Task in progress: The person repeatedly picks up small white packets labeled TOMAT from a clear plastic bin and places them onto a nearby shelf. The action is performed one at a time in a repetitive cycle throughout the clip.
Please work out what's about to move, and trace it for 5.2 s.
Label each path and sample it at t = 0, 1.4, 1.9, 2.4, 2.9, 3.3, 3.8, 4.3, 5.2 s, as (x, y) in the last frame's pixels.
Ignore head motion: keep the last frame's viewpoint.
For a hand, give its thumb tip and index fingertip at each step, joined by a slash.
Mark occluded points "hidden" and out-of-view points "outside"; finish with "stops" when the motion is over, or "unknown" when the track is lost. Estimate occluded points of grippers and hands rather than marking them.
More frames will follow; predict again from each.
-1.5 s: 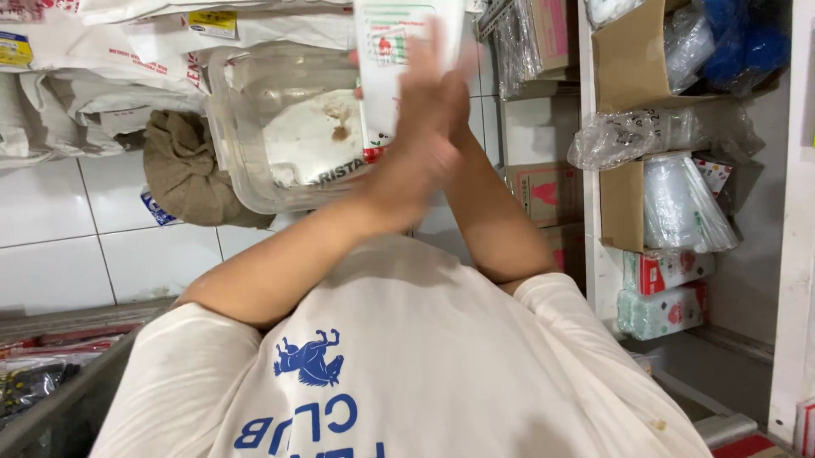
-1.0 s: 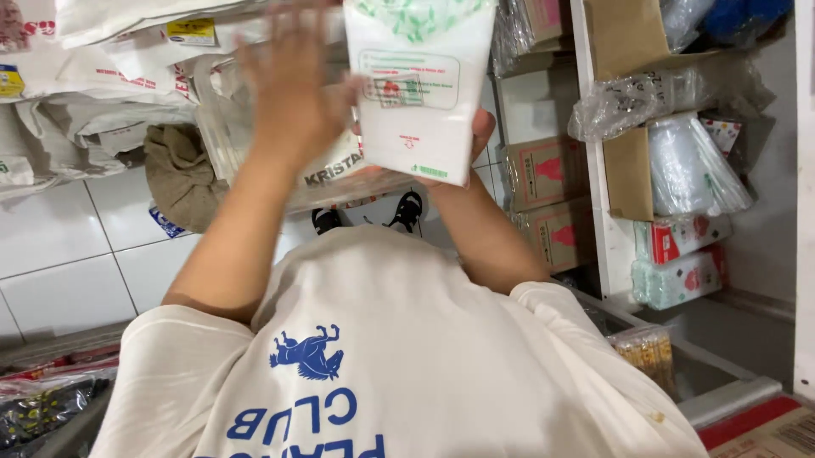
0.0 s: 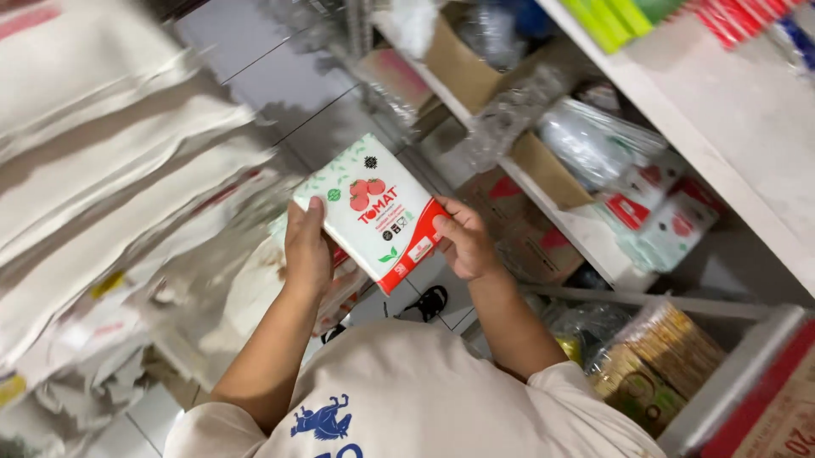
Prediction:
white TOMAT packet with red band: (373, 212) outside hidden hidden hidden hidden hidden hidden hidden
right hand: (443, 218)/(428, 201) outside outside outside outside (698, 197)/(704, 182) (524, 213)/(521, 199) (349, 254)/(341, 248) (328, 261)/(330, 264)

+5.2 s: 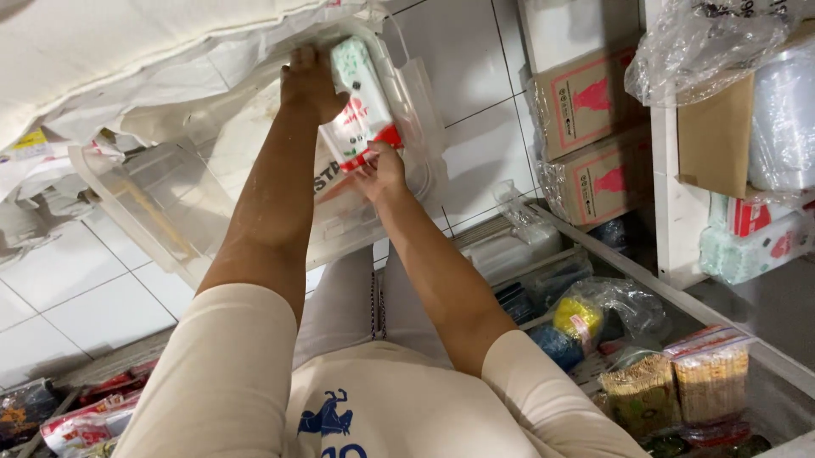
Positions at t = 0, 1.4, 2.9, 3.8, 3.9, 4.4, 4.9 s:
white TOMAT packet with red band: (358, 104) (386, 296) outside outside outside outside outside
left hand: (346, 95)/(320, 46) (398, 203)/(485, 175) outside outside outside outside outside
right hand: (372, 144)/(369, 144) (471, 373)/(558, 305) outside outside outside outside outside

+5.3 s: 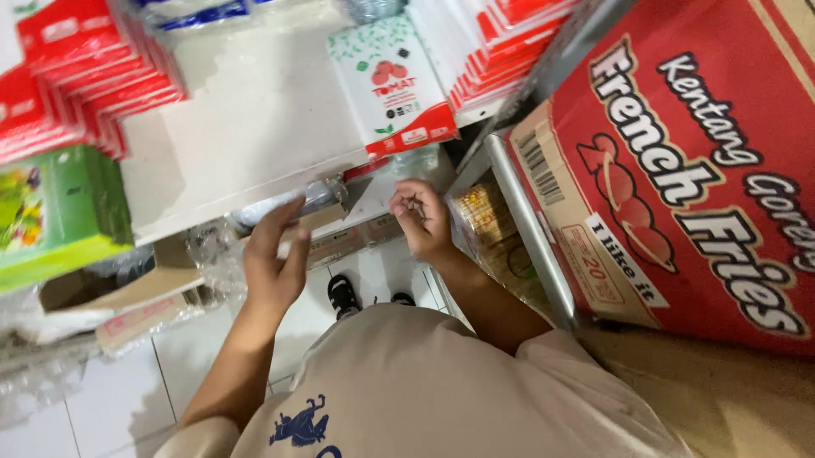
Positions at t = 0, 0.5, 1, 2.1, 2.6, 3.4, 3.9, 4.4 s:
left hand: (305, 226)/(298, 200) (250, 366)/(266, 367) outside outside outside outside outside outside
right hand: (398, 207)/(400, 186) (338, 265)/(332, 263) outside outside outside outside outside outside

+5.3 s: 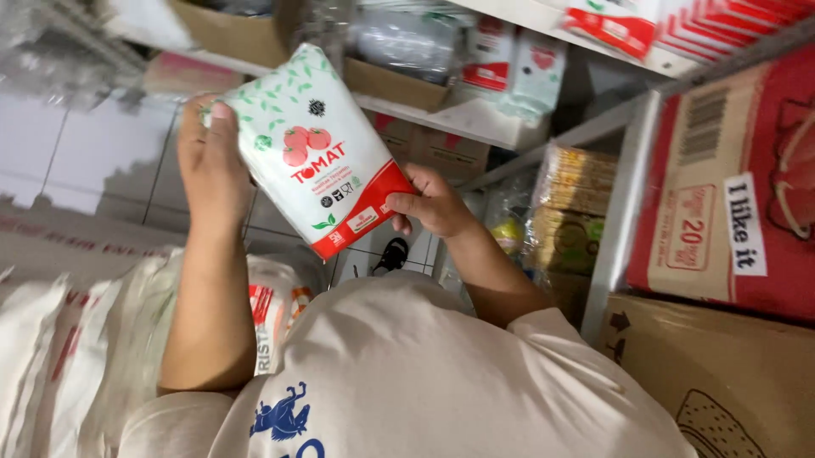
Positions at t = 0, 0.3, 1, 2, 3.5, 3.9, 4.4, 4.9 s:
white TOMAT packet with red band: (315, 153) (411, 100) outside stops
white TOMAT packet with red band: (259, 304) hidden hidden hidden (228, 292) (241, 291) (198, 371) (119, 402)
left hand: (219, 104)/(233, 105) (354, 15)/(362, 30) outside (512, 8)/outside (211, 325)/(214, 325) (225, 322)/(229, 327) (114, 452)/(135, 388) outside/(45, 438)
right hand: (393, 198)/(382, 189) (476, 167)/(466, 161) (649, 41)/(624, 49) (581, 85)/(569, 91) (208, 304)/(211, 287) (238, 293)/(238, 283) (183, 372)/(167, 357) outside

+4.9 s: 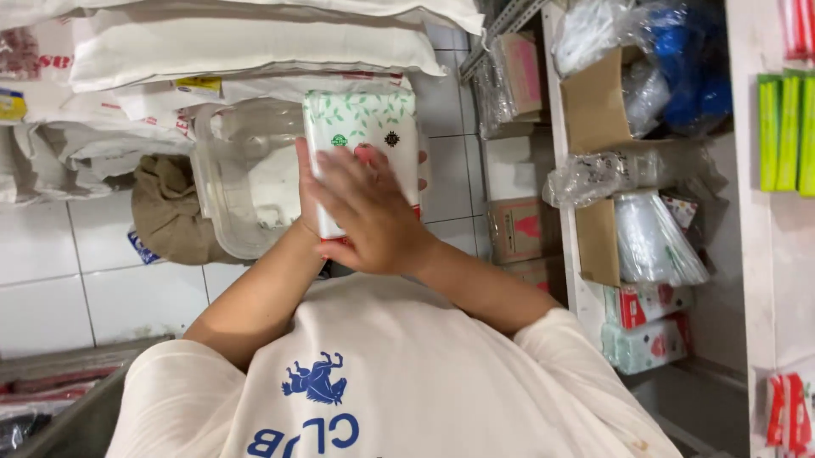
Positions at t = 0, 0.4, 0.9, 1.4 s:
white TOMAT packet with red band: (363, 159) (352, 172) (390, 160) (453, 185)
left hand: (293, 143)/(376, 136) (287, 147)/(367, 139) (486, 272)/(499, 193) (388, 130)/(351, 64)
right hand: (320, 239)/(315, 175) (388, 148)/(418, 91) (462, 181)/(415, 119) (516, 204)/(459, 138)

